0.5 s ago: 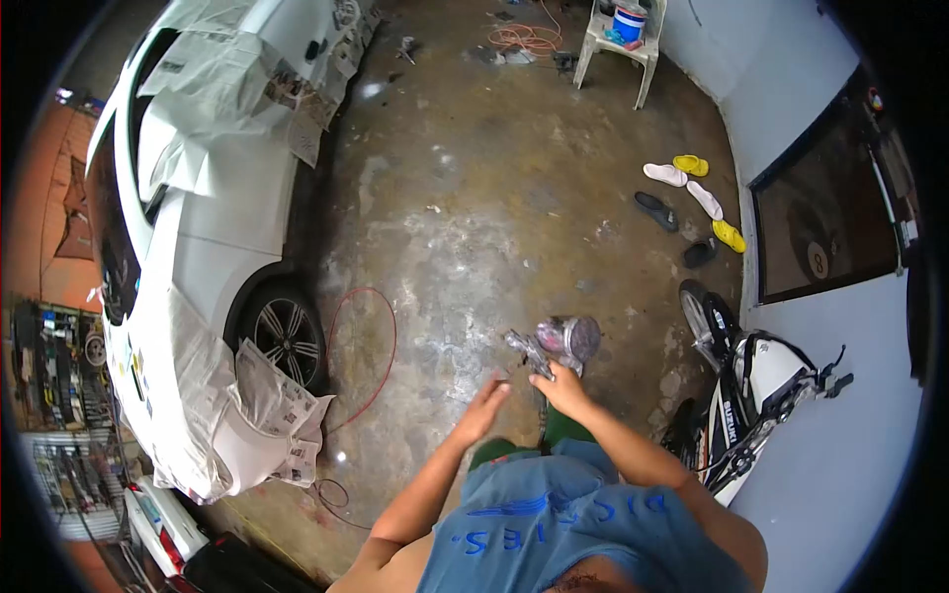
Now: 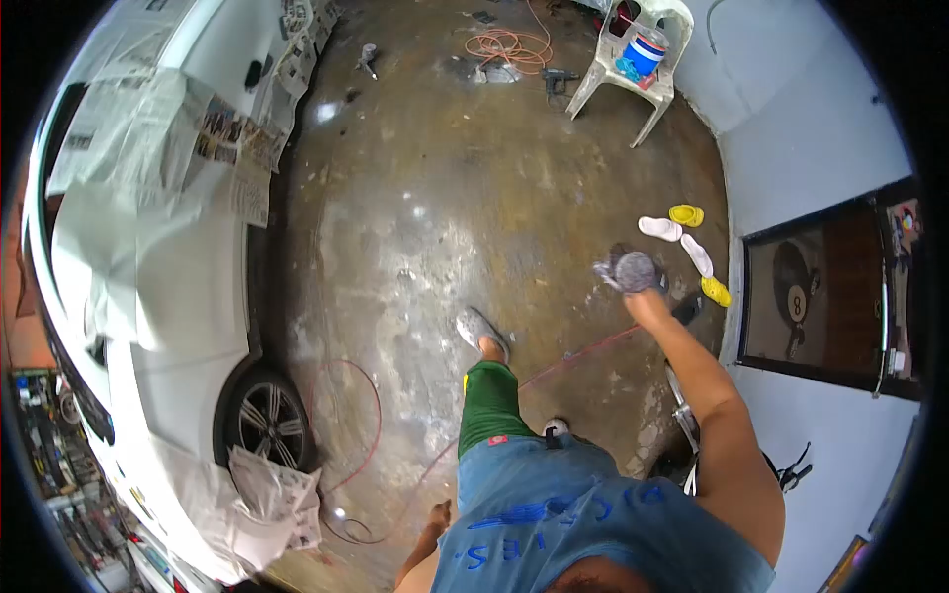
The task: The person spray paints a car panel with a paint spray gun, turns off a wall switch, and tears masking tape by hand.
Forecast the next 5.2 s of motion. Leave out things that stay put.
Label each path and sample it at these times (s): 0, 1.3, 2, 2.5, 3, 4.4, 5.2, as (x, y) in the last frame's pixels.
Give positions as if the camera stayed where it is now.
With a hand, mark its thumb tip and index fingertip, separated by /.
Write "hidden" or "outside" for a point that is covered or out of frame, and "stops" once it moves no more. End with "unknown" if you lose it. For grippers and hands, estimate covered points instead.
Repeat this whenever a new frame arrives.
paint spray gun with red air hose: (629, 274) (512, 125) stops
roll of masking tape: hidden hidden hidden hidden hidden (87, 324) (336, 66)
left hand: (450, 496)/(446, 501) (547, 123)/(543, 124) (381, 74)/(376, 72) unknown
right hand: (626, 301)/(629, 298) (508, 136)/(516, 136) (544, 144)/(543, 143) (367, 201)/(373, 200) (284, 256)/(289, 255) (93, 328)/(88, 308) (318, 80)/(327, 63)

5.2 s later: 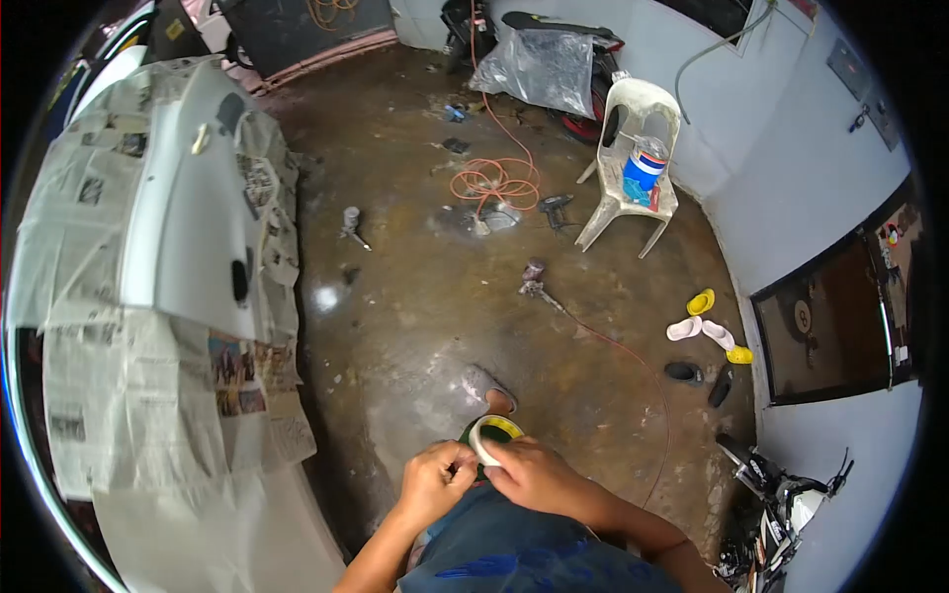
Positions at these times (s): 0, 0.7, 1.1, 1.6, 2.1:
roll of masking tape: (495, 439) (479, 183) (509, 183) (496, 213) (485, 162)
orange extension cord with socket: (495, 184) (495, 184) (495, 184) (491, 184) (480, 131)
left hand: (471, 460)/(469, 458) (453, 179)/(453, 180) (522, 197)/(514, 201) (519, 193)/(516, 197) (468, 166)/(451, 163)
right hand: (489, 471)/(483, 439) (497, 179)/(483, 182) (492, 187)/(495, 189) (485, 216)/(485, 218) (469, 164)/(470, 168)

